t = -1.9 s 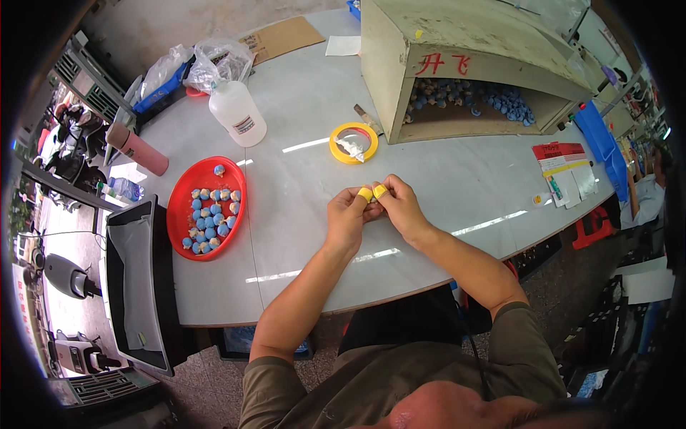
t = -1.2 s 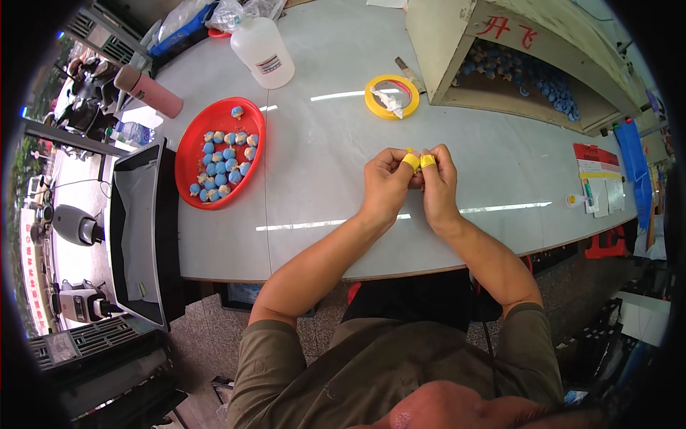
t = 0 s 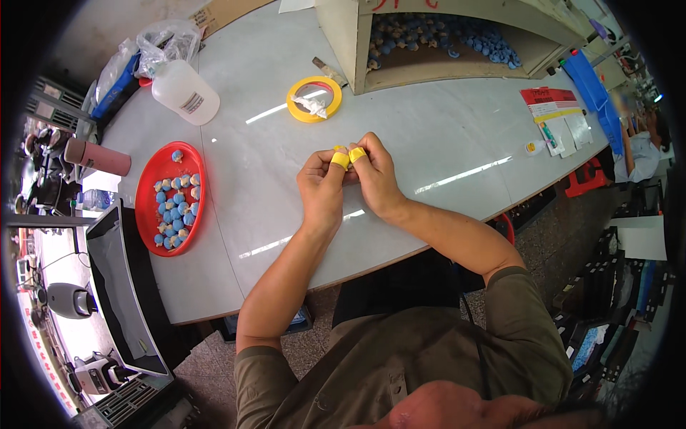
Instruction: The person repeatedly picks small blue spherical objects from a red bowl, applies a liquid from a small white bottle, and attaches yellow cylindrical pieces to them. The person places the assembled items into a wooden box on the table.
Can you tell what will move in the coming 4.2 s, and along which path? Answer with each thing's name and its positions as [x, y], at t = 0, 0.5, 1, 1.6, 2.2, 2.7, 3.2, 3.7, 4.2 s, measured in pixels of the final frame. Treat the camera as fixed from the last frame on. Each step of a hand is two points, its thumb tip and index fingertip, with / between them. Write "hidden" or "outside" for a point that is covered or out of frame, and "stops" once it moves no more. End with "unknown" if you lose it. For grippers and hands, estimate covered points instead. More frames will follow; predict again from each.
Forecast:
blue and beige toy head: [348, 162] [337, 142] [342, 148] [342, 148] [186, 162] stops
blue and beige toy head: hidden hidden hidden hidden hidden [353, 150] [359, 162] [368, 176] [373, 182]
small white glue bottle: [534, 147] [534, 147] [534, 147] [534, 147] [534, 147] [534, 147] [534, 147] [460, 145] [410, 187]
left hand: [340, 151]/[344, 152] [326, 141]/[329, 139] [335, 149]/[336, 145] [337, 146]/[338, 144] [192, 170]/[203, 150] [344, 148]/[351, 146] [357, 163]/[357, 154] [366, 177]/[367, 167] [371, 182]/[373, 174]
right hand: [351, 146]/[356, 157] [348, 143]/[341, 138] [351, 150]/[346, 145] [350, 149]/[342, 141] [389, 71]/[384, 55] [365, 151]/[363, 130] [518, 150]/[545, 154] [454, 152]/[459, 133] [398, 190]/[402, 172]

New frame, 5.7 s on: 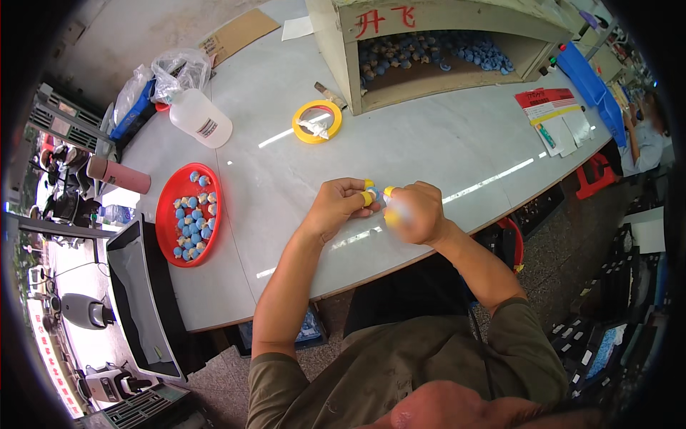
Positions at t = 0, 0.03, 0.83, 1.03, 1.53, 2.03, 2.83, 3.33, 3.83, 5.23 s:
blue and beige toy head: [373, 196] [373, 196] [365, 188] [363, 186] [360, 185] [358, 187] [341, 166] [352, 161] [359, 169] [360, 170]
small white glue bottle: [399, 209] [399, 209] [463, 172] [513, 152] [541, 157] stops
left hand: [370, 194]/[371, 187] [370, 194]/[371, 187] [359, 188]/[365, 180] [361, 187]/[364, 180] [356, 186]/[359, 177] [355, 189]/[356, 181] [341, 168]/[338, 161] [342, 165]/[345, 159] [352, 173]/[350, 160] [355, 173]/[355, 162]
right hand: [387, 210]/[393, 196] [387, 210]/[393, 196] [455, 174]/[460, 162] [505, 154]/[512, 149] [534, 156]/[545, 155] [446, 74]/[446, 60] [360, 172]/[352, 157] [364, 164]/[360, 148] [367, 171]/[359, 158] [372, 171]/[364, 159]

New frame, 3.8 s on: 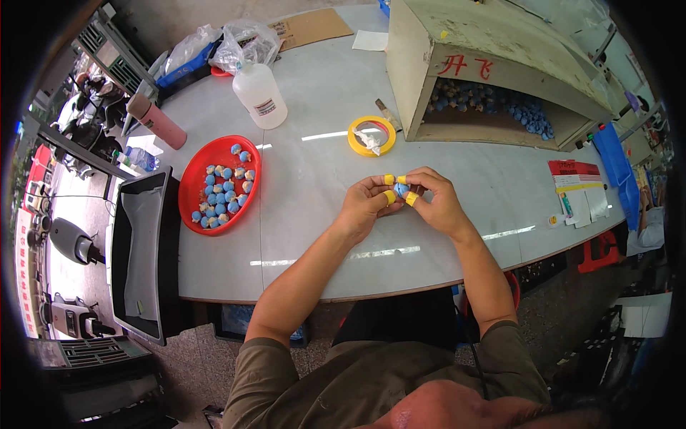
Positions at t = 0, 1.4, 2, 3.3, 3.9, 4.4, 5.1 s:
left hand: [392, 194]/[393, 181] [396, 194]/[397, 184] [396, 182]/[399, 188] [398, 188]/[400, 192] [397, 189]/[400, 191] [387, 176]/[389, 175] [391, 196]/[392, 191]
right hand: [407, 195]/[404, 181] [411, 196]/[408, 184] [401, 185]/[409, 192] [407, 186]/[410, 199] [407, 185]/[410, 197] [400, 185]/[400, 178] [402, 198]/[400, 194]

